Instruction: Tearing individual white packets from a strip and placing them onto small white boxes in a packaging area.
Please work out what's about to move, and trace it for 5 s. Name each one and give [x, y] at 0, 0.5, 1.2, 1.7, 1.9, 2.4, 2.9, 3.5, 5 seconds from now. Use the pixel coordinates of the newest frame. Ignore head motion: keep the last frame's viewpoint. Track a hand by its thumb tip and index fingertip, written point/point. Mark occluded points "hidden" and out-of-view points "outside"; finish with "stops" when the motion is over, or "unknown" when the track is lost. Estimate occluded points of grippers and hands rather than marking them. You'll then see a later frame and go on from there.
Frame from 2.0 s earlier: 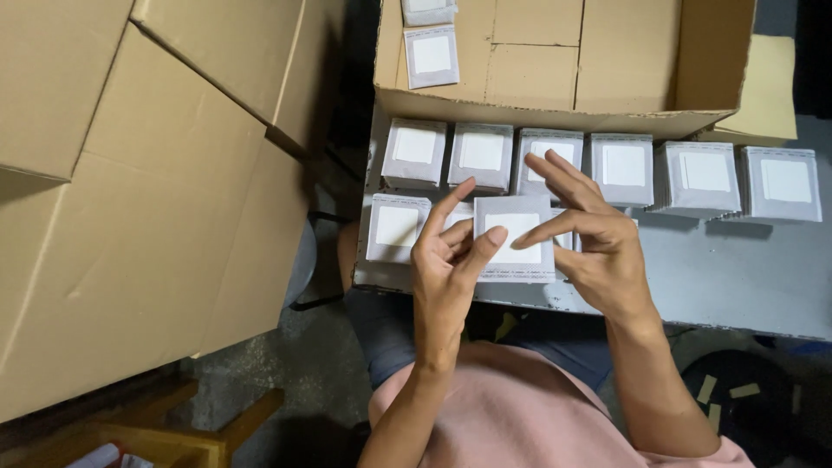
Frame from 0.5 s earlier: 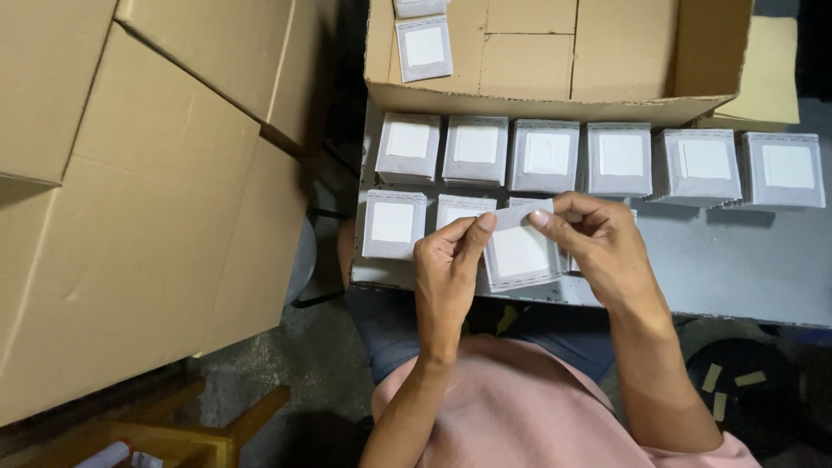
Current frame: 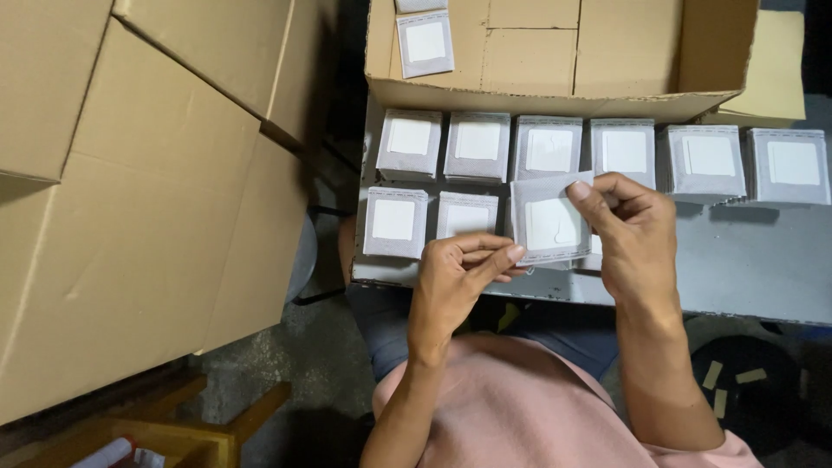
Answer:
white square packet: [551, 220] [519, 228] [497, 209] [533, 214] [532, 223] [526, 239] [529, 247] [528, 255] [524, 206]
left hand: [525, 250]/[522, 249] [503, 227]/[503, 237] [487, 214]/[488, 225] [511, 226]/[496, 211] [500, 219]/[471, 180] [508, 227]/[503, 224] [506, 224]/[506, 240] [502, 226]/[504, 231] [515, 242]/[504, 231]
right hand: [574, 186]/[573, 196] [539, 206]/[536, 222] [521, 233]/[525, 195] [520, 229]/[535, 209] [520, 238]/[534, 192] [510, 248]/[516, 228] [535, 213]/[530, 224] [540, 196]/[518, 228] [543, 214]/[553, 189]

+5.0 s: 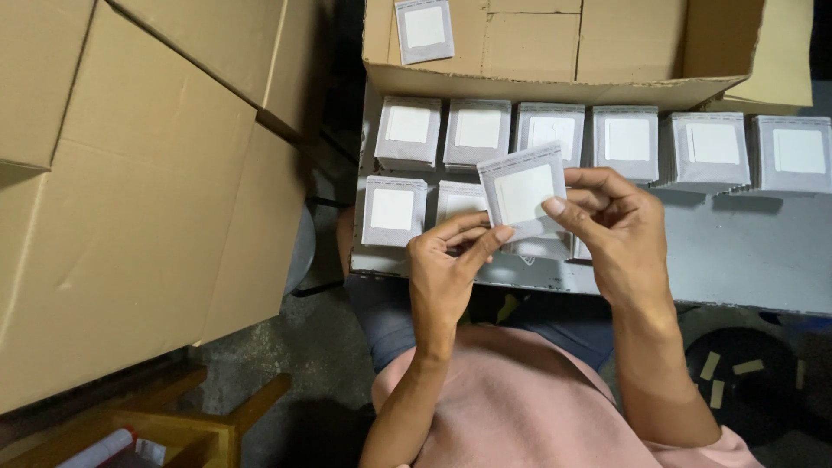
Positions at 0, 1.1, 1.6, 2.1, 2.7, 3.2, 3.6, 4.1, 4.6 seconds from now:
white square packet: [525, 192] [528, 182] [518, 194] [522, 204] [653, 174] [629, 226] [611, 227] stops
left hand: [516, 229]/[505, 219] [510, 228]/[501, 200] [504, 220]/[490, 212] [494, 214]/[497, 223] [512, 225]/[503, 196] [530, 231]/[523, 203] [530, 240]/[523, 212] [528, 238]/[519, 210] [496, 230]/[507, 208]
right hand: [545, 201]/[555, 175] [522, 234]/[543, 167] [526, 239]/[533, 177] [529, 216]/[530, 199] [669, 194]/[692, 164] [656, 240]/[667, 217] [643, 241]/[654, 214] [643, 240]/[656, 215] [645, 226]/[653, 204]

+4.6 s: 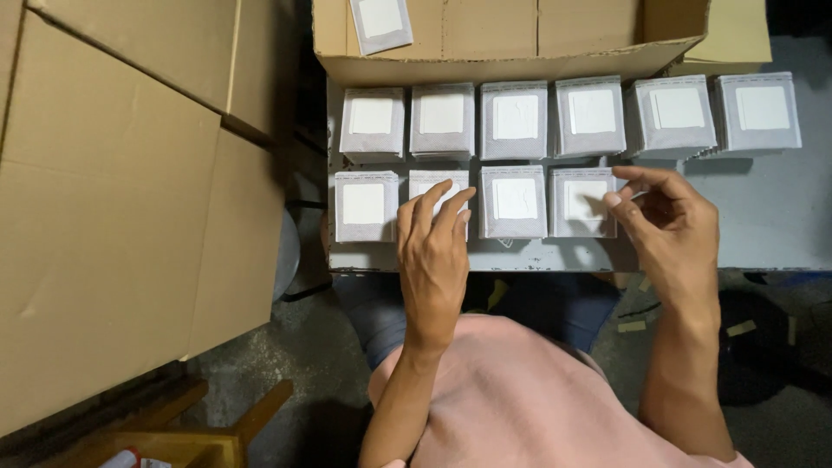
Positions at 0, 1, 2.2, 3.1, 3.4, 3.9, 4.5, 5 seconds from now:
white square packet: [381, 21] [381, 21] [381, 21] [400, 27] [396, 24] [399, 27] outside [456, 16]
left hand: [462, 214]/[471, 190] [365, 33]/[383, 15] outside outside outside outside outside [448, 32]/outside
right hand: [611, 196]/[618, 173] [450, 38]/[456, 12] [415, 2]/outside outside outside [403, 7]/outside outside [447, 0]/outside

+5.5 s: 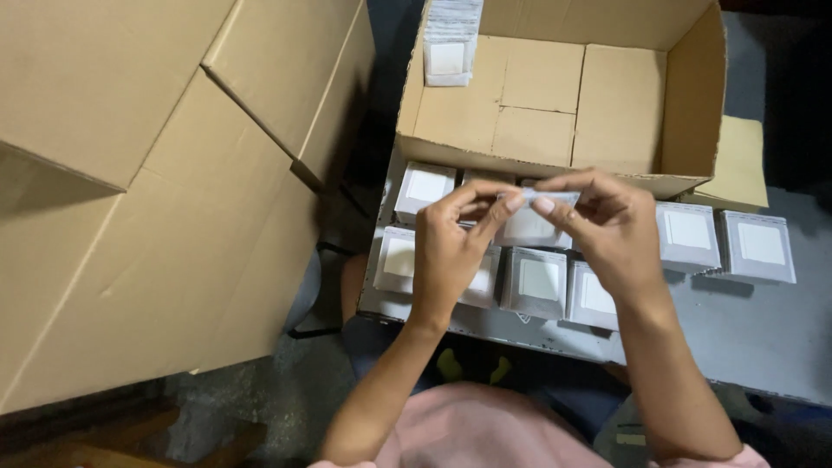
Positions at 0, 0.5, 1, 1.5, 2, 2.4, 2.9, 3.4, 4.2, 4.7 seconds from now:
white square packet: [536, 218] [522, 247] [519, 262] [517, 269] [524, 272] [544, 258] [513, 266] [491, 253] [494, 253] [502, 257]
left hand: [524, 198]/[522, 193] [513, 229]/[514, 226] [487, 234]/[505, 237] [504, 251]/[506, 247] [501, 262]/[504, 270] [516, 291]/[514, 295] [504, 270]/[498, 289] [477, 255]/[480, 282] [483, 256]/[478, 281] [492, 258]/[485, 280]
right hand: [533, 203]/[541, 188] [532, 227]/[531, 222] [546, 226]/[534, 228] [520, 262]/[523, 256] [536, 245]/[534, 248] [565, 225]/[557, 231] [530, 245]/[522, 252] [532, 277]/[529, 276] [507, 286]/[504, 285] [503, 290]/[498, 277]

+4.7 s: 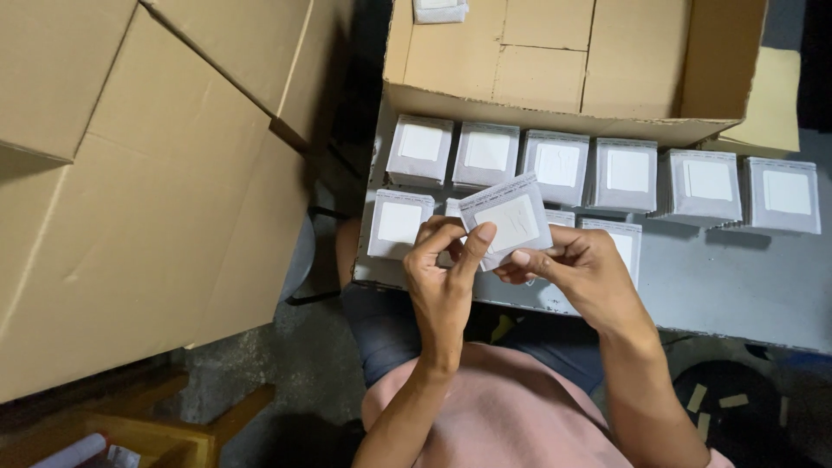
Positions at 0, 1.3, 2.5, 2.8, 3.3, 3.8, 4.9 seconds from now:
white square packet: [507, 222] [540, 267] [516, 261] [518, 264] [537, 241] [536, 244] [506, 236]
left hand: [495, 225]/[487, 249] [537, 259]/[524, 236] [494, 233]/[501, 236] [492, 233]/[502, 247] [515, 248]/[509, 239] [510, 253]/[512, 260] [493, 234]/[489, 255]
right hand: [508, 258]/[501, 244] [517, 254]/[550, 183] [557, 211]/[561, 182] [520, 240]/[540, 187] [554, 207]/[569, 171] [549, 207]/[560, 172] [531, 227]/[544, 183]

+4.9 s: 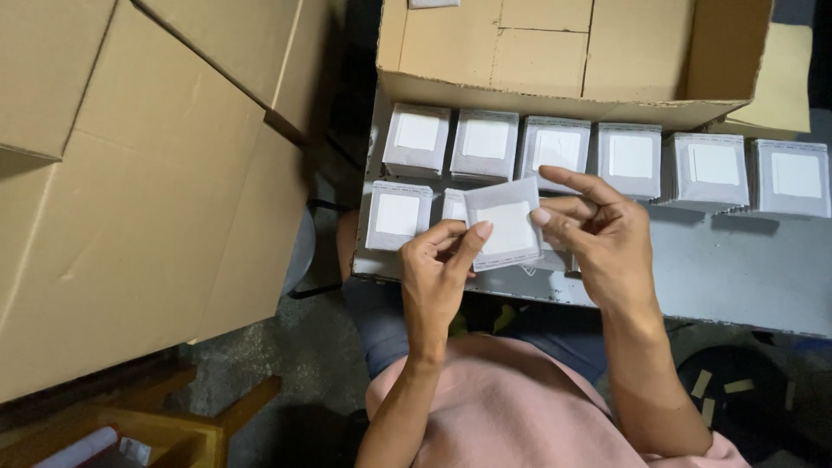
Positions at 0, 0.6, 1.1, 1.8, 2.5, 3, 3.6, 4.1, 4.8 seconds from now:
white square packet: [504, 225] [517, 223] [532, 233] [520, 246] [511, 214] [503, 204] [517, 207] [518, 205] [516, 215]
left hand: [491, 224]/[488, 245] [508, 224]/[497, 246] [509, 232]/[483, 193] [506, 225]/[503, 231] [500, 226]/[490, 222] [500, 235]/[472, 205] [492, 231]/[487, 212] [519, 256]/[492, 219] [492, 229]/[485, 219]
right hand: [531, 216]/[544, 170] [504, 239]/[512, 215] [520, 238]/[529, 199] [526, 228]/[532, 228] [530, 222]/[536, 204] [518, 238]/[532, 198] [531, 224]/[538, 207] [531, 220]/[541, 209] [532, 231]/[541, 216]

